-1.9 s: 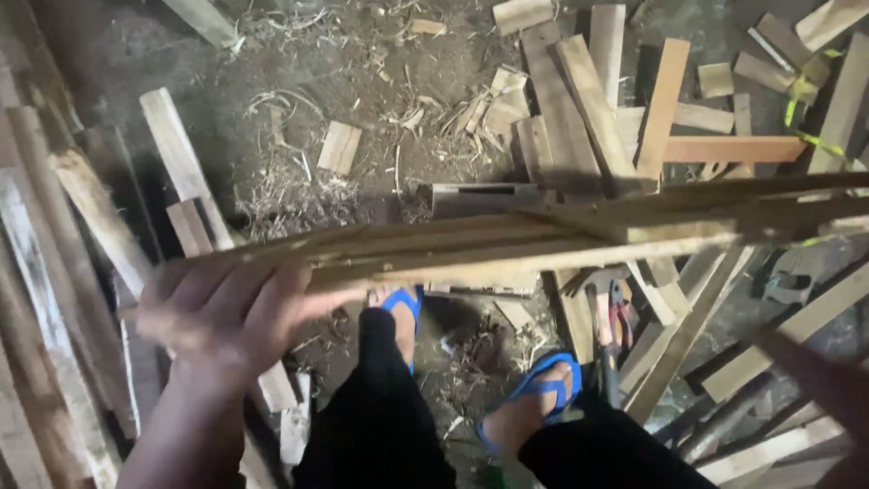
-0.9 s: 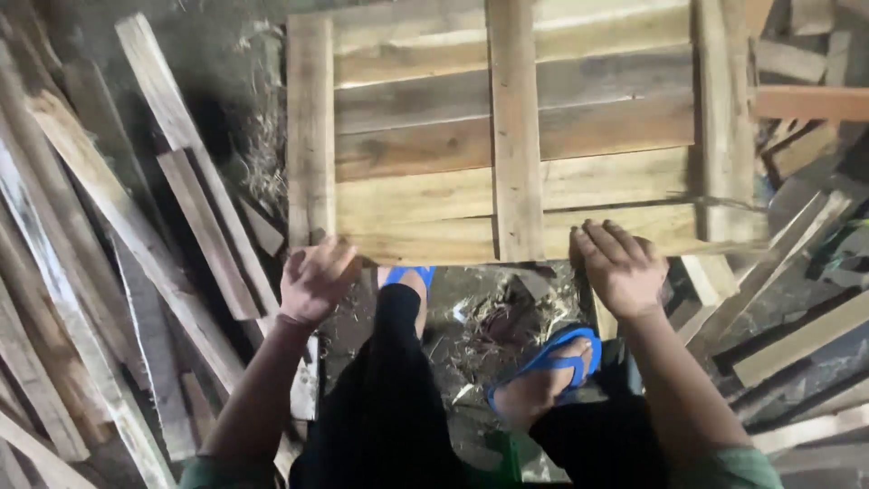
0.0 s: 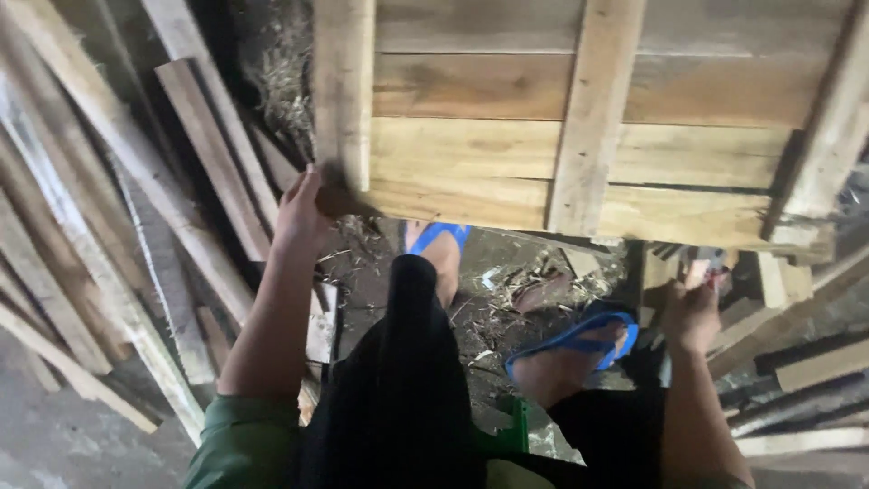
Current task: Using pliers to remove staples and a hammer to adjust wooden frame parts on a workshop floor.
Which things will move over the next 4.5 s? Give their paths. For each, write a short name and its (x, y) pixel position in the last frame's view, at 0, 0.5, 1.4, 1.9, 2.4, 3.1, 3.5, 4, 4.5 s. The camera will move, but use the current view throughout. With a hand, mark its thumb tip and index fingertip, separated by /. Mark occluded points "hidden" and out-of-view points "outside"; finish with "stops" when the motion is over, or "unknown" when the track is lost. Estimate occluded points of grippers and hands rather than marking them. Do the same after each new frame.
slatted wooden panel with three battens: (600, 75) (593, 77) (615, 82) (611, 77) (610, 73) (606, 68) (609, 71) (608, 62) (612, 55)
claw hammer: (698, 272) (735, 296) (636, 262) (649, 261) (656, 247) (617, 243) (665, 214) (656, 205) (644, 196)
pale yellow wooden plank: (584, 213) (576, 207) (550, 207) (540, 202) (530, 196) (535, 199) (537, 206) (534, 202) (535, 197)
left hand: (315, 165)/(322, 162) (291, 191)/(327, 182) (394, 198)/(391, 185) (391, 196)/(387, 185) (392, 197)/(387, 186) (393, 201)/(389, 188) (398, 203)/(394, 189) stops
right hand: (674, 283)/(687, 290) (727, 311)/(745, 332) (628, 285)/(637, 281) (626, 288)/(646, 293) (643, 280)/(654, 284) (626, 279)/(626, 253) (630, 227)/(662, 237) (640, 230)/(675, 237) (642, 233)/(660, 244)

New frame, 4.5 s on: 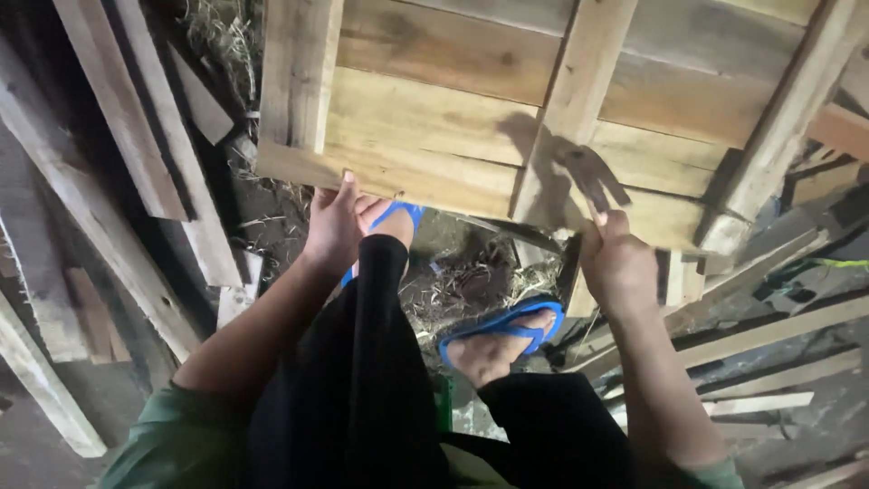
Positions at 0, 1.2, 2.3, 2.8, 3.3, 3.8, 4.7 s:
slatted wooden panel with three battens: (587, 57) (586, 59) (575, 72) (573, 75) (596, 61) (594, 69) (594, 105)
claw hammer: (597, 201) (623, 122) (627, 95) (623, 108) (601, 197) (594, 199) (637, 219)
pale yellow wooden plank: (496, 190) (492, 201) (493, 202) (490, 199) (490, 189) (486, 195) (476, 207)
left hand: (349, 182)/(345, 170) (353, 188)/(357, 184) (352, 187)/(347, 173) (350, 185)/(346, 171) (348, 181)/(347, 174) (346, 184)/(346, 179) (341, 214)/(352, 223)
right hand: (594, 238)/(607, 249) (620, 152)/(641, 160) (625, 135)/(650, 146) (619, 150)/(641, 157) (606, 237)/(619, 252) (589, 234)/(606, 242) (618, 246)/(628, 257)

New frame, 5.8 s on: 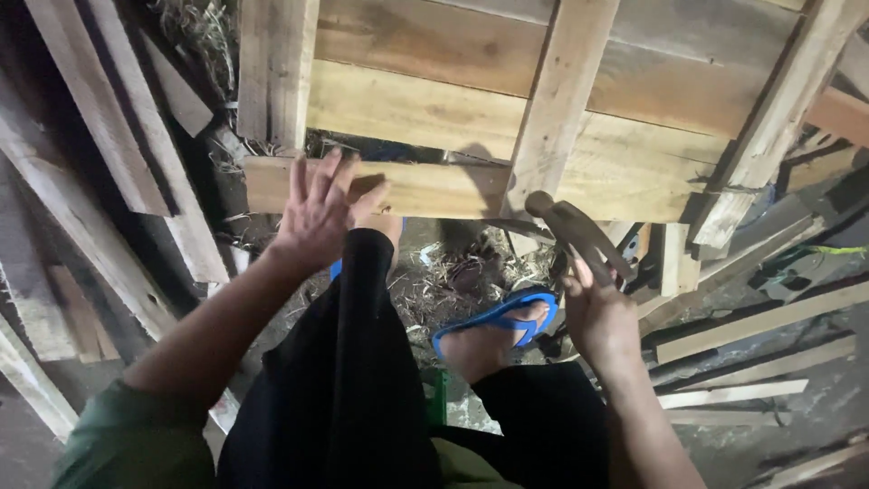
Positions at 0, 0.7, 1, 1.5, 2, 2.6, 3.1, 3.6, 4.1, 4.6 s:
claw hammer: (582, 264) (601, 338) (564, 348) (534, 311) (534, 311) (551, 323) (547, 316) (548, 320) (558, 329) (570, 339)
pale yellow wooden plank: (464, 192) (445, 243) (451, 225) (446, 241) (540, 226) (544, 161) (543, 170) (533, 207) (498, 270) (734, 184)
left hand: (362, 209)/(374, 182) (364, 242)/(376, 202) (373, 227)/(397, 204) (351, 231)/(369, 205) (401, 213)/(380, 187) (407, 203)/(395, 167) (404, 201)/(391, 172) (403, 208)/(406, 199) (390, 265)/(396, 255) (406, 193)/(382, 173)
right hand: (566, 278)/(581, 295) (588, 343)/(589, 318) (560, 355)/(569, 341) (536, 292)/(541, 275) (628, 236)/(619, 251) (545, 324)/(553, 311) (542, 325)/(552, 315) (538, 322)/(546, 309) (537, 339)/(532, 291) (641, 318)/(704, 280)

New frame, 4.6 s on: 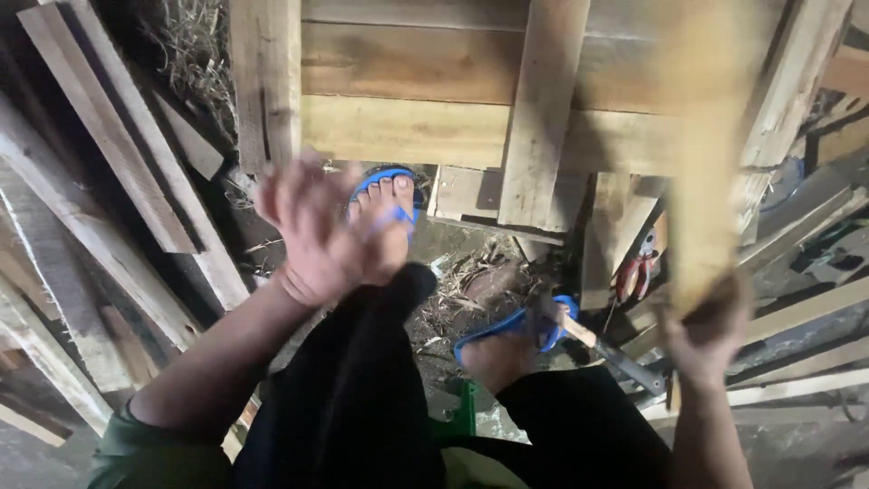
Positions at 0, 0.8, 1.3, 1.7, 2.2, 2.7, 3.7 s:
slatted wooden panel with three battens: (550, 57) (539, 48) (563, 51) (559, 54) (568, 57) (578, 50) (578, 46)
claw hammer: (587, 337) (576, 326) (565, 308) (597, 308) (662, 263) (604, 213) (625, 190)
pale yellow wooden plank: (706, 170) (756, 244) stops
left hand: (398, 204)/(371, 187) (246, 117)/(243, 127) (274, 151)/(269, 159) (267, 148)/(272, 166) (283, 173)/(271, 198) stops
right hand: (662, 311)/(724, 266) (594, 327)/(604, 307) (562, 331)/(572, 312) (585, 306)/(584, 292) (634, 276)/(634, 282) (602, 241)/(613, 249) (623, 232)/(638, 252)

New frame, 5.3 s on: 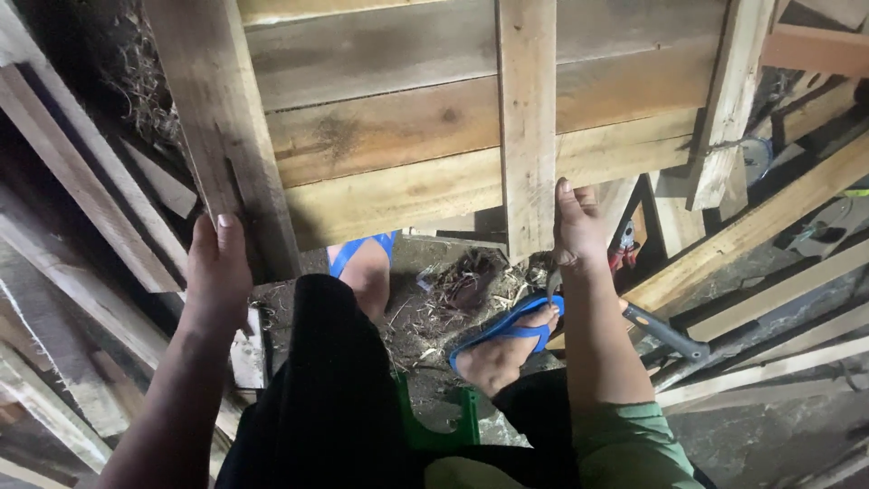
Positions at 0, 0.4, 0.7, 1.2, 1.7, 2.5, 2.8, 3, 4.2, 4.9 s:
slatted wooden panel with three battens: (527, 68) (544, 34) (560, 29) (594, 64) (593, 47) (577, 58) (568, 47) (573, 48) (575, 45) (562, 58)
claw hammer: (625, 308) (625, 308) (625, 308) (625, 308) (575, 285) (480, 241) (449, 241) (476, 230) (455, 225) (473, 222)
left hand: (224, 210)/(238, 226) (261, 215)/(274, 215) (286, 220)/(287, 212) (361, 207)/(353, 209) (380, 220)/(374, 217) (398, 243)/(373, 223) (395, 248)/(371, 227) (397, 245)/(371, 223) (392, 249)/(366, 224) (381, 247)/(371, 244)
right hand: (568, 179)/(566, 187) (600, 166)/(585, 189) (626, 165)/(618, 182) (642, 224)/(642, 241) (571, 304)/(577, 288) (448, 259)/(462, 255) (426, 262)/(448, 271) (454, 251)/(436, 235) (430, 249)/(459, 257) (450, 245)/(472, 258)

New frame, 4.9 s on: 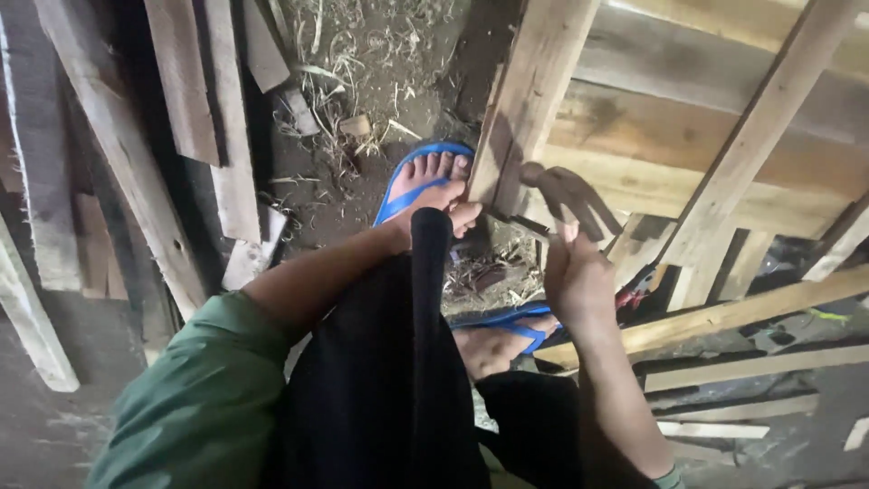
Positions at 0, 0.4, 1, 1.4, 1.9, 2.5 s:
claw hammer: (570, 224) (552, 216) (550, 207) (552, 219) (547, 216) (565, 209)
left hand: (478, 215)/(458, 207) (485, 199)/(467, 184) (482, 203)/(457, 176) (484, 207)/(457, 180) (484, 204)/(459, 174) (487, 207)/(464, 181)
right hand: (548, 239)/(559, 258) (530, 231)/(552, 241) (533, 227)/(556, 244) (539, 251)/(546, 270) (529, 227)/(544, 236) (551, 242)/(564, 255)

